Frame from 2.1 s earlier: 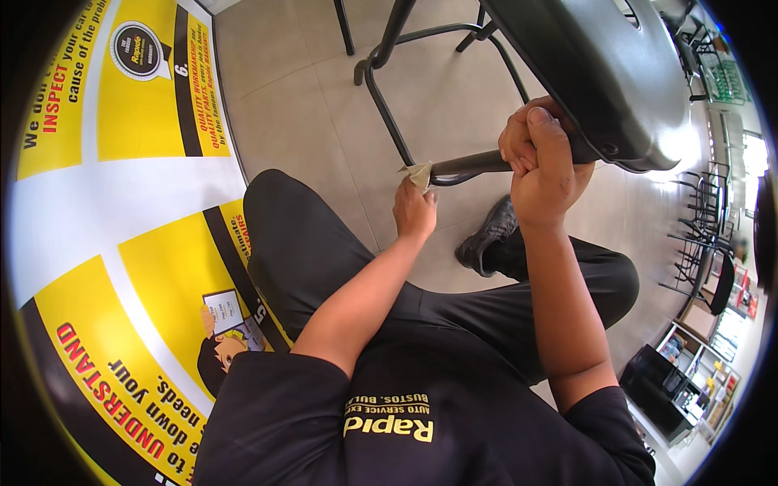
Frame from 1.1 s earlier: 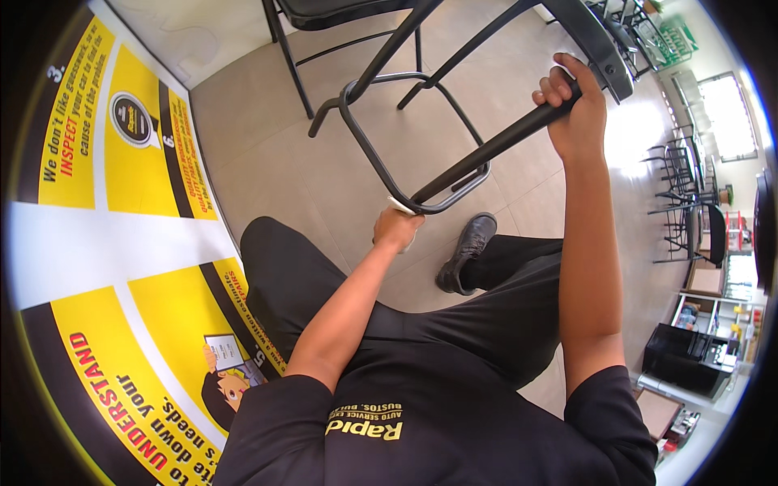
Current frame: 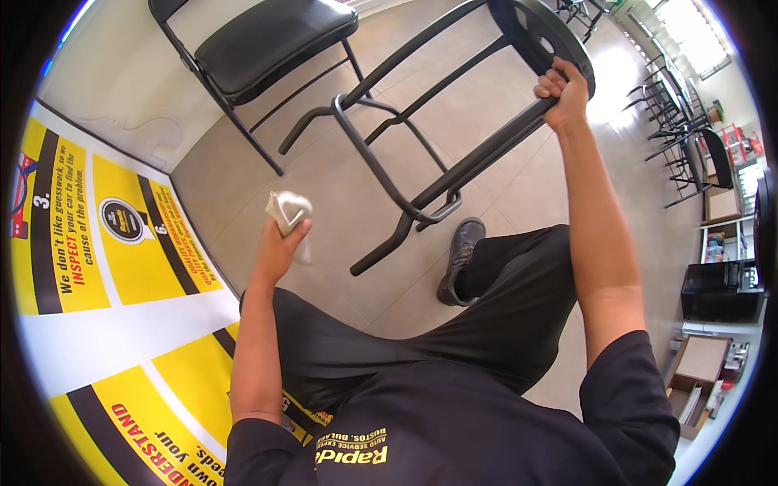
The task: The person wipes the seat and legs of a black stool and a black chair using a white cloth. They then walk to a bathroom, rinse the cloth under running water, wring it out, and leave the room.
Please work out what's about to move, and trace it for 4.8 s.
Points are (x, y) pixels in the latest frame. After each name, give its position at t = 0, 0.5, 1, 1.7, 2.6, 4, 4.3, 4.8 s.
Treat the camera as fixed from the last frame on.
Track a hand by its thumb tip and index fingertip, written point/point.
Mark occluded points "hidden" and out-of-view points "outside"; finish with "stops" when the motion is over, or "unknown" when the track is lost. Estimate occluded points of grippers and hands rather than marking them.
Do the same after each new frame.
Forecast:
black metal stool: (456, 109) (469, 86) (455, 87) (447, 87) (429, 90) (398, 96) (409, 94) (413, 113)
white cloth: (291, 216) (464, 183) (429, 193) (435, 193) (513, 103) (476, 120) (487, 171) (432, 246)
left hand: (310, 222)/(299, 210) (516, 145)/(496, 125) (440, 211)/(421, 187) (469, 195)/(462, 177) (536, 83)/(525, 86) (489, 124)/(471, 112) (499, 105)/(482, 115) (518, 120)/(489, 130)
right hand: (556, 59)/(559, 69) (550, 58)/(543, 66) (538, 56)/(531, 63) (521, 64)/(509, 64) (540, 86)/(519, 73) (483, 127)/(482, 99) (458, 200)/(497, 157) (448, 240)/(448, 231)

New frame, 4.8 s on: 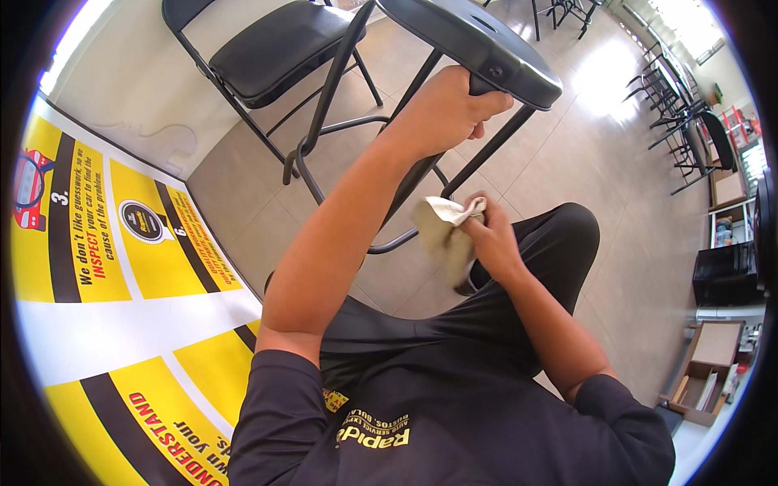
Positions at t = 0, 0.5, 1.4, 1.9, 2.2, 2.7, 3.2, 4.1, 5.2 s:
black metal stool: (425, 103) (439, 103) (395, 111) (426, 107) (430, 99) (439, 103) (438, 97) (440, 92) (447, 89)
white cloth: (447, 228) (374, 250) (464, 213) (454, 132) (467, 126) (374, 105) (451, 192) (387, 40) (408, 56)
left hand: (514, 104)/(491, 115) (508, 100)/(489, 114) (492, 124)/(477, 109) (539, 98)/(516, 81) (497, 103)/(467, 103) (379, 118)/(373, 115) (440, 225)/(460, 203) (394, 74)/(388, 60) (406, 46)/(391, 36)
right hand: (462, 223)/(461, 215) (382, 259)/(381, 240) (454, 193)/(454, 186) (497, 155)/(495, 130) (494, 88)/(487, 90) (498, 64)/(501, 77) (507, 45)/(514, 55) (515, 53)/(516, 59) (521, 33)/(517, 41)

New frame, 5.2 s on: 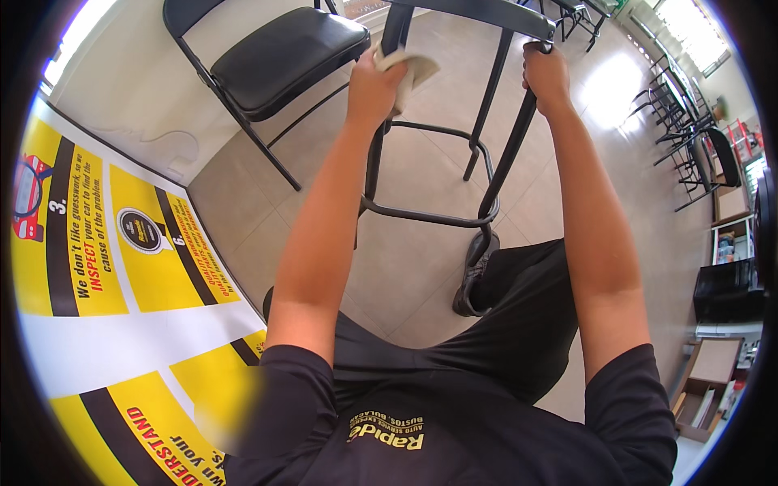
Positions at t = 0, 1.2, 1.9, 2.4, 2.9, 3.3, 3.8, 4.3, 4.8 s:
white cloth: (410, 73) (354, 190) (364, 203) (366, 226) (314, 227) (375, 213) (394, 226) (377, 240) (371, 246)
left hand: (407, 63)/(392, 51) (359, 193)/(352, 195) (363, 191)/(364, 194) (403, 221)/(400, 210) (320, 220)/(316, 211) (383, 227)/(367, 201) (400, 247)/(408, 232) (370, 228)/(361, 212) (385, 243)/(380, 234)
right hand: (529, 49)/(524, 58) (529, 47)/(518, 42) stops

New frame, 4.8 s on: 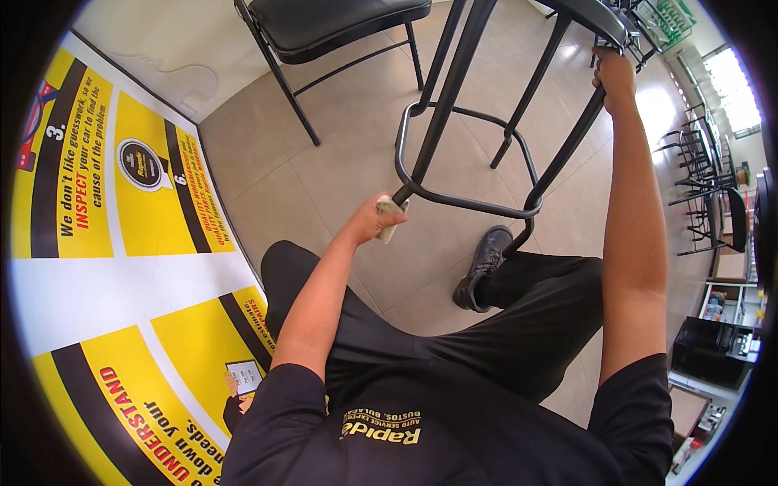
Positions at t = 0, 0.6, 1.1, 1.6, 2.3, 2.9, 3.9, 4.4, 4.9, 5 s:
black metal stool: (504, 97) (504, 95) (495, 95) (497, 90) (509, 119) (513, 120) (525, 117) (527, 123) (541, 136) (540, 136)
white cloth: (389, 219) (390, 204) (394, 197) (443, 231) (434, 250) (428, 200) (443, 225) (424, 201) (409, 149) (411, 143)
left hand: (405, 219)/(401, 209) (408, 210)/(400, 198) (414, 199)/(401, 199) (454, 223)/(439, 222) (442, 258)/(436, 240) (437, 218)/(425, 185) (447, 235)/(442, 210) (433, 213)/(408, 193) (415, 152)/(401, 146) (416, 156)/(404, 147)
right hand: (595, 49)/(589, 51) (592, 44)/(589, 53) (561, 102)/(588, 80) (444, 32)/(455, 45) (461, 73)/(475, 102) (463, 75)/(477, 100) (471, 63)/(477, 88) (482, 88)/(485, 115) (491, 111)/(496, 139) (490, 110)/(497, 138)

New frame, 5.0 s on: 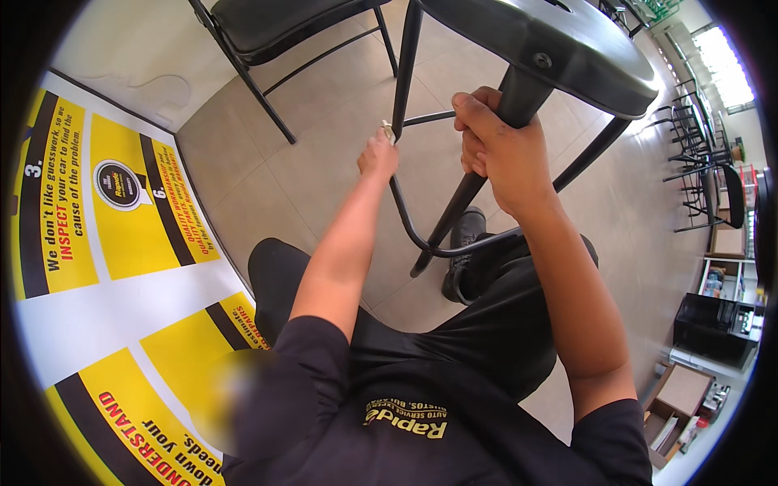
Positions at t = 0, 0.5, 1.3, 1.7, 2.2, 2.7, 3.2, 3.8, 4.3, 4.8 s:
black metal stool: (517, 122) (507, 119) (498, 124) (497, 123) (503, 123) (497, 128) (486, 120) (504, 123) (503, 121) (510, 121)
white cloth: (388, 134) (415, 204) (380, 125) (381, 128) (389, 167) (366, 201) (388, 166) (417, 108) (413, 133) (420, 115)
left hand: (394, 147)/(382, 137) (423, 223)/(413, 206) (383, 128)/(379, 125) (387, 135)/(384, 132) (398, 195)/(407, 173) (369, 203)/(364, 186) (376, 156)/(382, 154) (423, 115)/(413, 99) (414, 140)/(408, 124) (406, 100)/(397, 83)
right hand: (457, 95)/(467, 126) (469, 98)/(476, 127) (470, 111)/(480, 142) (477, 118)/(481, 149) (475, 112)/(484, 141) (485, 120)/(491, 148) (501, 141)/(503, 173) stops

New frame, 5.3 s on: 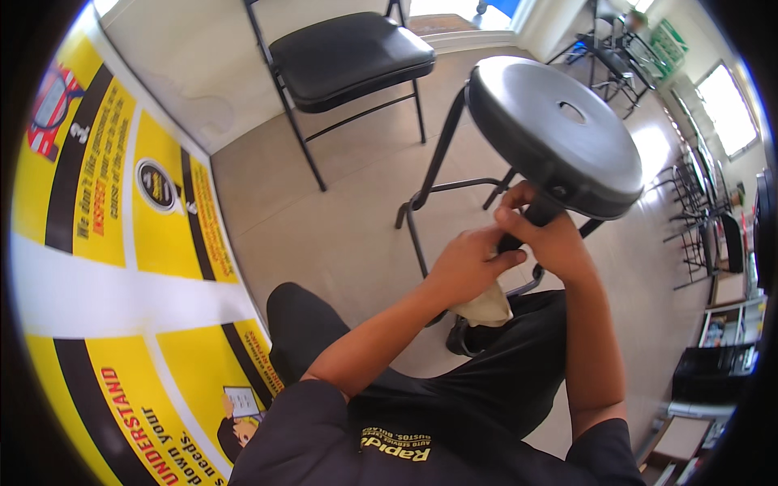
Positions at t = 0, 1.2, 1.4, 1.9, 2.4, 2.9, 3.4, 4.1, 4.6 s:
black metal stool: (523, 182) (395, 182) (336, 190) (242, 207) (217, 203) (207, 155) (199, 136) (207, 118) (224, 103)
white cloth: (486, 305) (369, 333) (327, 347) (256, 334) (230, 299) (200, 213) (189, 186) (193, 165) (200, 149)
left hand: (521, 259)/(508, 242) (375, 280)/(362, 264) (326, 297)/(316, 285) (225, 291)/(219, 281) (196, 261)/(191, 253) (171, 189)/(162, 187) (167, 155)/(156, 160) (170, 139)/(161, 144) (173, 127)/(164, 132)
right hand: (505, 213)/(509, 213) (525, 137)/(518, 126) (451, 125)/(444, 111) (292, 137)/(304, 129) (255, 138)/(269, 134) (219, 97)/(241, 82) (209, 73)/(219, 66) (221, 62)/(227, 54) (238, 47)/(242, 41)

